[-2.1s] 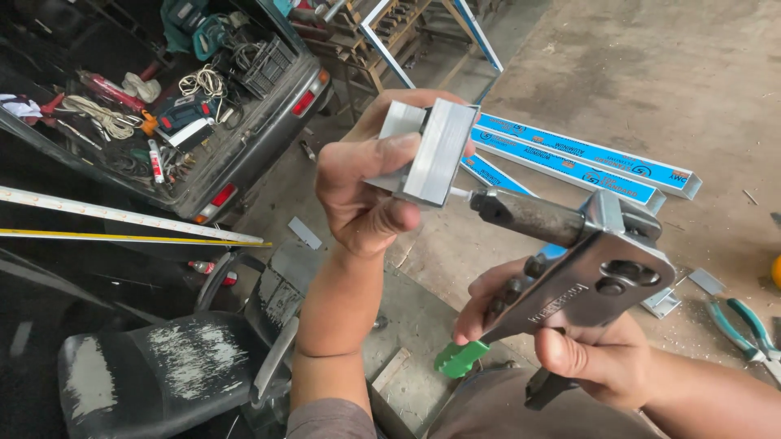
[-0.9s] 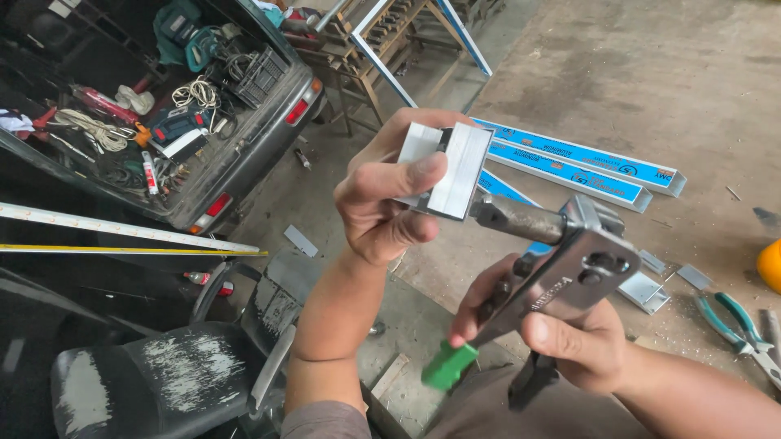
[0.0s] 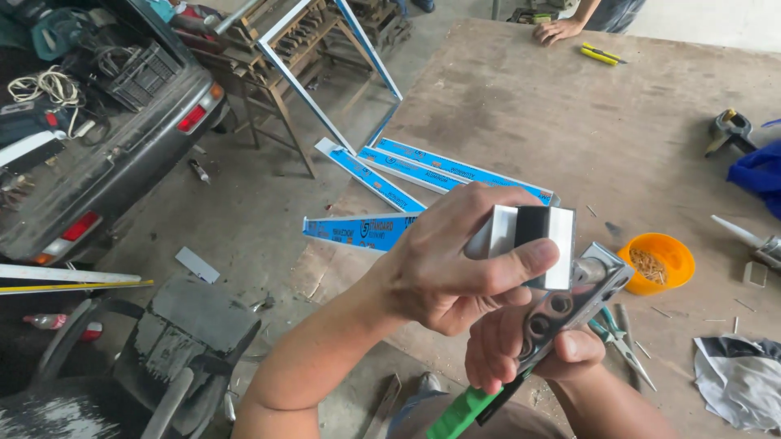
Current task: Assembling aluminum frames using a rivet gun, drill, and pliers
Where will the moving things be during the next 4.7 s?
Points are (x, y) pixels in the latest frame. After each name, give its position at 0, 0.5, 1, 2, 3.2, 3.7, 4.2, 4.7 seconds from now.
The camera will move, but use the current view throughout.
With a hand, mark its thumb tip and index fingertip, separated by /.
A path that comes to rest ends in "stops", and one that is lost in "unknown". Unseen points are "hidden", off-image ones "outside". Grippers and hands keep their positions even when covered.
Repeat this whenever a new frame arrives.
hand rivet gun with green grip: (552, 324) (541, 325) (536, 355) (521, 347) (519, 334) (531, 347) (527, 352) (524, 325)
long aluminum tube with blue film: (378, 232) (373, 233) (365, 245) (353, 241) (358, 240) (367, 239) (370, 237) (385, 220)
left hand: (522, 294)/(549, 257) (494, 297)/(522, 259) (488, 302)/(519, 260) (453, 295)/(476, 255) (464, 286)/(489, 247) (466, 291)/(491, 256) (464, 280)/(487, 247) (479, 245)/(506, 204)
right hand: (563, 345)/(512, 355) (559, 349)/(508, 358) (569, 372)/(486, 390) (554, 377)/(491, 368) (520, 366)/(501, 373) (563, 365)/(495, 392) (549, 377)/(507, 391) (557, 291)/(514, 344)

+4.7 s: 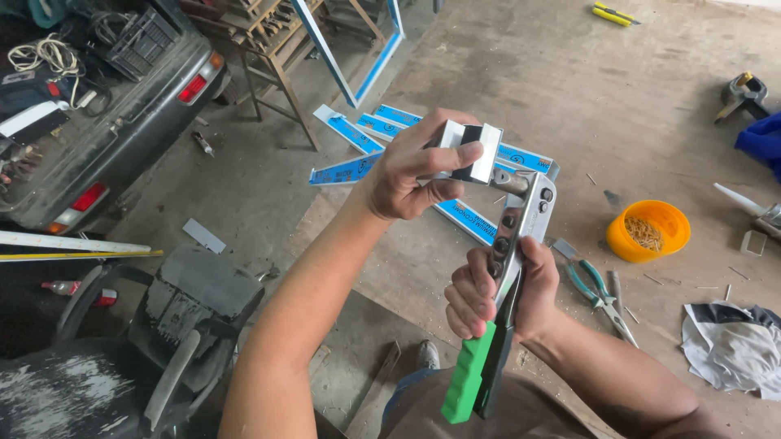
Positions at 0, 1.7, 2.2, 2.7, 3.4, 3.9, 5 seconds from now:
hand rivet gun with green grip: (506, 280) (685, 375) stops
long aluminum tube with blue film: (364, 169) (276, 206) (333, 215) (368, 208) (410, 220) (400, 215) (383, 220)
right hand: (538, 245)/(493, 296) (438, 327)/(447, 281) (458, 289)/(474, 303) (473, 260)/(482, 249) (584, 266)/(593, 257) (584, 246)/(583, 250) (590, 233)/(584, 238)

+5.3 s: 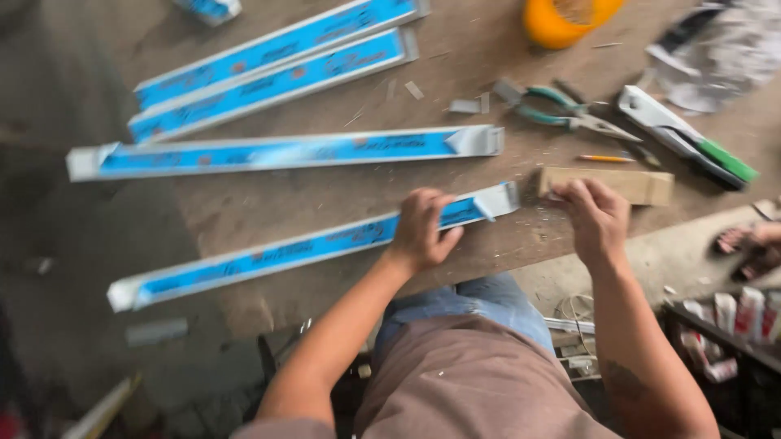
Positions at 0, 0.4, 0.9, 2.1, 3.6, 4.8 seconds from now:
long aluminum tube with blue film: (317, 245) (329, 248) (354, 230) (453, 199) stops
small aluminum angle bracket: (529, 161) (538, 209) (519, 200) hidden (511, 213) (512, 211)
left hand: (461, 229)/(454, 199) (523, 192)/(527, 189) (522, 179)/(523, 181) (530, 173)/(527, 189) (530, 167)/(507, 183) (524, 159)/(512, 178)
right hand: (557, 181)/(556, 188) (541, 215)/(550, 192) (530, 203)/(528, 199) (512, 202)/(512, 205) (511, 215)/(513, 208) (509, 215)/(512, 206)

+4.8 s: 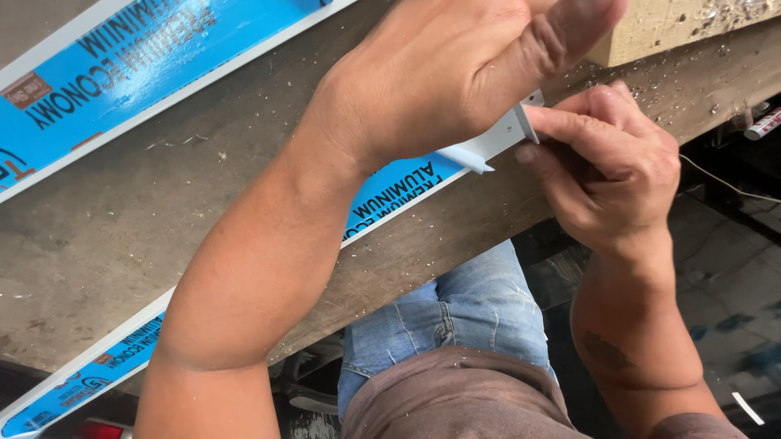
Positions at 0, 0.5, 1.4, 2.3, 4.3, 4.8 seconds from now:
long aluminum tube with blue film: (364, 213) (366, 207) (363, 206) (367, 209) (376, 202) (362, 213)
small aluminum angle bracket: (526, 122) (526, 127) (529, 127) (529, 129) (540, 110) (527, 127)
left hand: (601, 16)/(525, 65) (602, 5)/(510, 93) outside/(510, 86) (591, 40)/(506, 77) (612, 5)/(501, 68) (617, 29)/(498, 89)

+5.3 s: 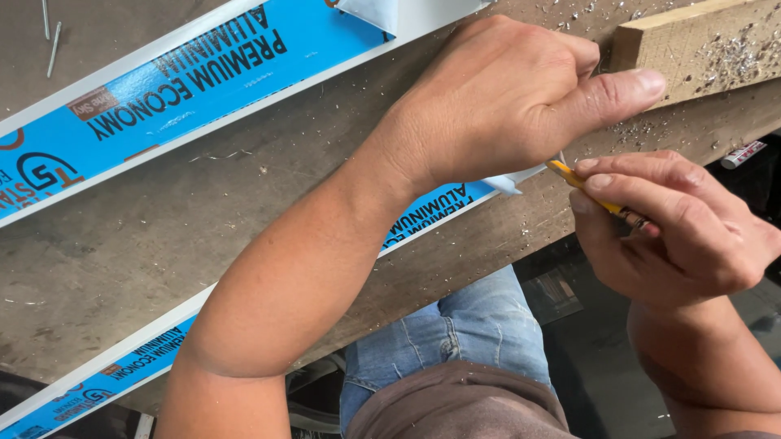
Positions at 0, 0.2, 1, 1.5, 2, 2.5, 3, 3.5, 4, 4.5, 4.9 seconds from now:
long aluminum tube with blue film: (400, 228) (401, 227) (401, 227) (402, 228) (402, 227) (400, 224) (182, 365) (223, 323) (201, 334) stops
small aluminum angle bracket: (561, 159) (563, 161) hidden hidden hidden (563, 159) (704, 40) outside outside hidden hidden
yellow pencil: (598, 193) (592, 197) (622, 181) (607, 182) (609, 182) hidden hidden hidden hidden hidden hidden
left hand: (652, 85)/(533, 122) (653, 84)/(537, 124) (653, 84)/(536, 125) (651, 88)/(541, 132) (651, 90)/(542, 129) (653, 87)/(534, 112) (668, 129)/(651, 60) (489, 273)/(498, 232) outside outside outside
right hand: (579, 175)/(599, 185) (572, 178)/(591, 190) (590, 162)/(619, 167) (570, 149)/(594, 158) (569, 152)/(587, 159) (656, 172)/(649, 156) (571, 128)/(595, 158) outside outside unknown

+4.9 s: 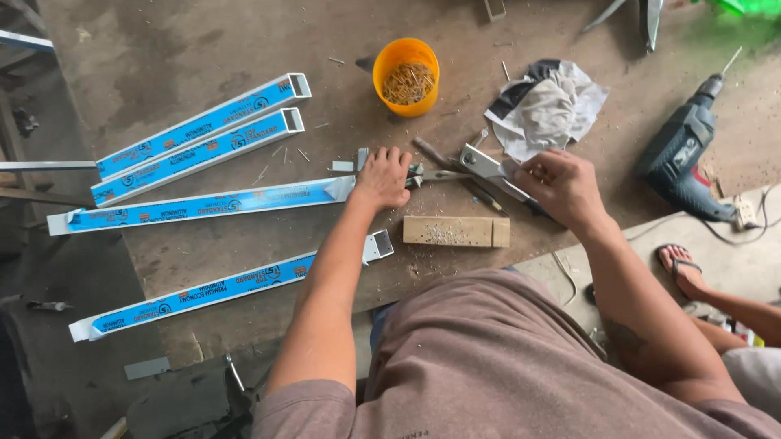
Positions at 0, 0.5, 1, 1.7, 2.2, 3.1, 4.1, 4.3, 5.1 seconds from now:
small aluminum angle bracket: (511, 169) (507, 197) (376, 252) (327, 270) (328, 273) (410, 227) (464, 228) stops
yellow pencil: (557, 211) (545, 209) hidden hidden hidden (455, 207) stops
teal-handled needle-nose pliers: (417, 177) (379, 215) (306, 330) (296, 322) (291, 329) (397, 286) (470, 289) (475, 291) (476, 291)
dark teal electric drill: (679, 152) (679, 152) (679, 152) (679, 152) (679, 152) (679, 152) (661, 186) (657, 195) (546, 265)
left hand: (399, 190)/(403, 160) (377, 248)/(375, 218) (275, 379)/(310, 359) (263, 370)/(295, 355) (267, 375)/(284, 365) (394, 316)/(415, 299) (475, 324)/(489, 300) stops
right hand: (519, 178)/(524, 171) (513, 208)/(518, 202) (389, 246)/(385, 246) (333, 257)/(330, 260) (328, 266)/(321, 268) (475, 183)/(479, 153) unknown

